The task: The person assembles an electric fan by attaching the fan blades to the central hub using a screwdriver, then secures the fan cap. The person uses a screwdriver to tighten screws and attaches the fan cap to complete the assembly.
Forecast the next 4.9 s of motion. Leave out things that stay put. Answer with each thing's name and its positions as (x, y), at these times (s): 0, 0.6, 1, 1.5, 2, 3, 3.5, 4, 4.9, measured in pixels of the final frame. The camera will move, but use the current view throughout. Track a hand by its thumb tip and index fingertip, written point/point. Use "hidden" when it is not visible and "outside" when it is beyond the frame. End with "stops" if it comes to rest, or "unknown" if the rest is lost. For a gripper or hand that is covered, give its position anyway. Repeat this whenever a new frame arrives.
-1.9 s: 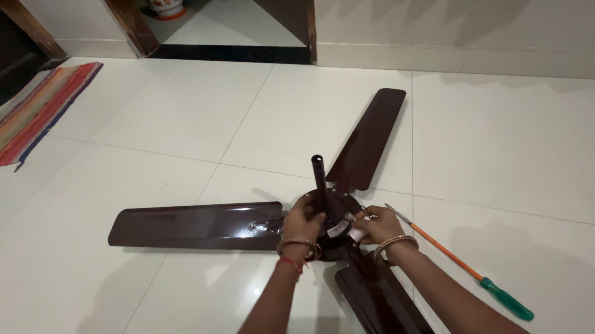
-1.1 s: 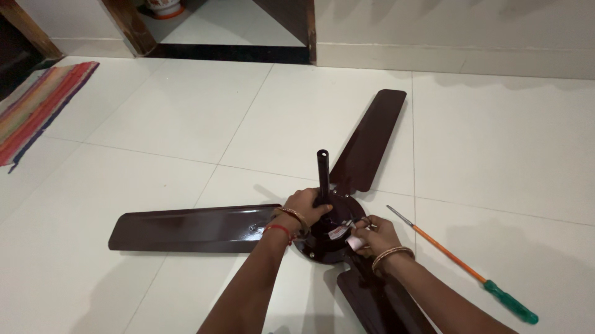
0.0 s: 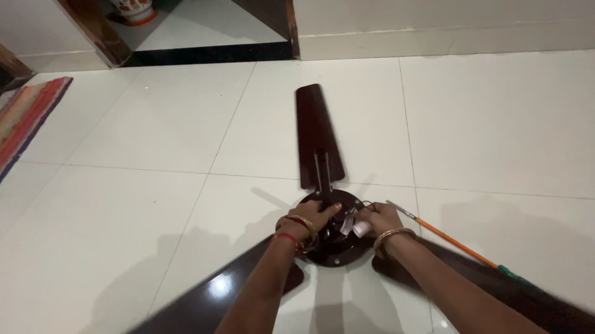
left hand: (339, 206)/(325, 208) (336, 204)/(327, 205) (335, 206)/(324, 206) (335, 207)/(323, 211) (330, 262)/(317, 211) (322, 247)/(311, 221) (329, 247)/(324, 201) (328, 226)/(328, 193) (330, 219)/(330, 206)
right hand: (358, 213)/(358, 215) (357, 211)/(356, 215) (353, 225)/(355, 227) (342, 235)/(345, 234) (332, 236)/(339, 213) (334, 232)/(340, 210) (337, 231)/(341, 213) (336, 228)/(340, 214) (335, 226)/(341, 220)

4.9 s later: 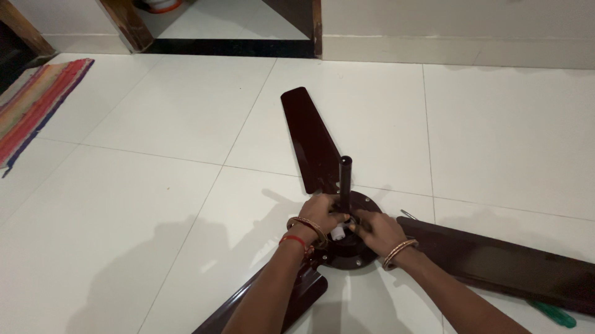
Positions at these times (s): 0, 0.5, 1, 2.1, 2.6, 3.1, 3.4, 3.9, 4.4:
right hand: (350, 226)/(355, 220) (349, 226)/(353, 214) (347, 225)/(352, 213) (348, 226)/(354, 216) (348, 223)/(347, 213) (346, 225)/(350, 210) (349, 226)/(348, 216) (348, 224)/(350, 213) (352, 223)/(350, 209)

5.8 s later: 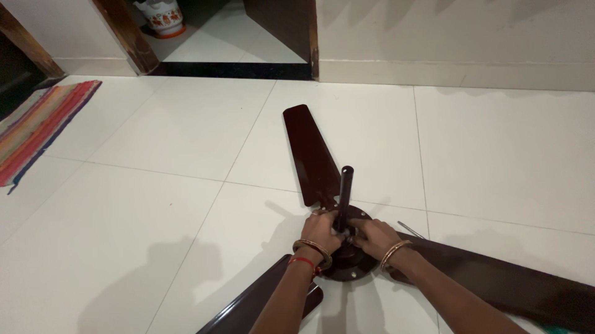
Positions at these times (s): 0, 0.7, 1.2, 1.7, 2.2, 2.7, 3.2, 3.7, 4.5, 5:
orange screwdriver with green handle: (413, 231) (413, 231) (413, 231) (515, 310) (510, 309) outside (517, 329) (437, 295) (427, 291) (423, 292)
left hand: (343, 238)/(340, 217) (398, 254)/(388, 248) (498, 297)/(487, 289) (510, 329)/(503, 312) outside/(498, 331) outside (354, 308)/(348, 299) (341, 222)/(323, 193) (351, 209)/(340, 193) (350, 206)/(341, 194)
right hand: (354, 240)/(351, 224) (452, 226)/(455, 221) outside/(558, 333) outside outside outside outside/(544, 329) (462, 312)/(464, 316) (444, 308)/(452, 315) (440, 311)/(447, 318)

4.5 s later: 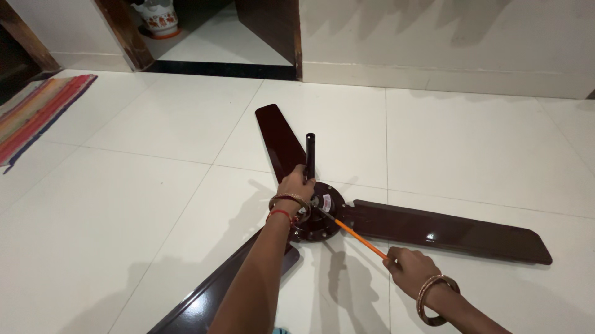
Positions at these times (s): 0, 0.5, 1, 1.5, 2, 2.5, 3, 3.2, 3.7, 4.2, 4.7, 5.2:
orange screwdriver with green handle: (375, 250) (372, 252) (372, 255) (368, 255) (374, 259) (422, 275) (447, 297) (425, 291) stops
left hand: (314, 180)/(306, 169) (312, 178)/(307, 169) (312, 175)/(307, 171) (313, 176)/(307, 173) (314, 175)/(306, 170) (310, 196)/(303, 193) (307, 222)/(306, 221) (311, 226)/(306, 206) (308, 218)/(300, 195) (309, 212)/(306, 201) (308, 211)/(305, 202) (310, 217)/(302, 194)
right hand: (385, 260)/(393, 267) (382, 262)/(389, 270) (383, 265)/(390, 273) (380, 265)/(380, 270) (385, 269)/(389, 275) (434, 282)/(438, 283) (464, 309)/(466, 300) (430, 279)/(435, 274) (337, 215)/(339, 209) (332, 216)/(334, 212) stops

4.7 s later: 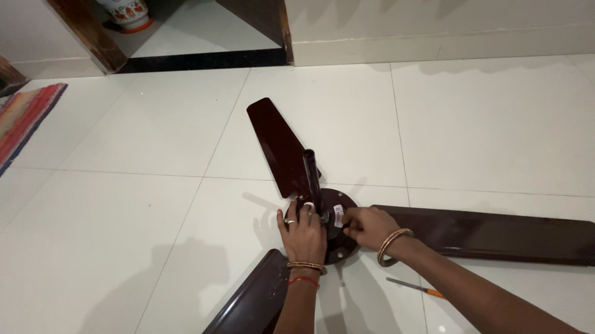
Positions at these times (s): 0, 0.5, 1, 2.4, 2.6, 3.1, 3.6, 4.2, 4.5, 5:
left hand: (319, 224)/(314, 214) (323, 234)/(311, 209) (326, 184)/(318, 180) (312, 213)/(304, 218) (364, 240)/(351, 234) outside outside outside outside outside
right hand: (348, 232)/(348, 225) (346, 231)/(347, 224) (323, 230)/(325, 232) (347, 233)/(348, 233) (392, 280)/(395, 268) outside outside outside outside outside

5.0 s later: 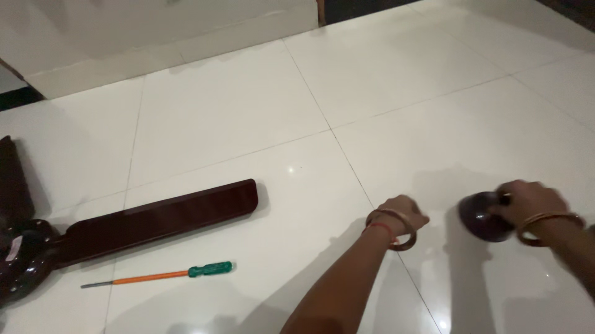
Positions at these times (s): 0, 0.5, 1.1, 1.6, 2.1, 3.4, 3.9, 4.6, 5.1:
dark brown cup-shaped fan cap: (487, 215) (376, 203) (118, 265) outside outside outside outside outside outside
left hand: (425, 220)/(416, 219) (365, 217)/(367, 205) (97, 252)/(124, 237) outside outside outside outside outside outside
right hand: (495, 213)/(501, 202) (397, 201)/(404, 193) (163, 241)/(175, 225) outside outside outside outside outside outside

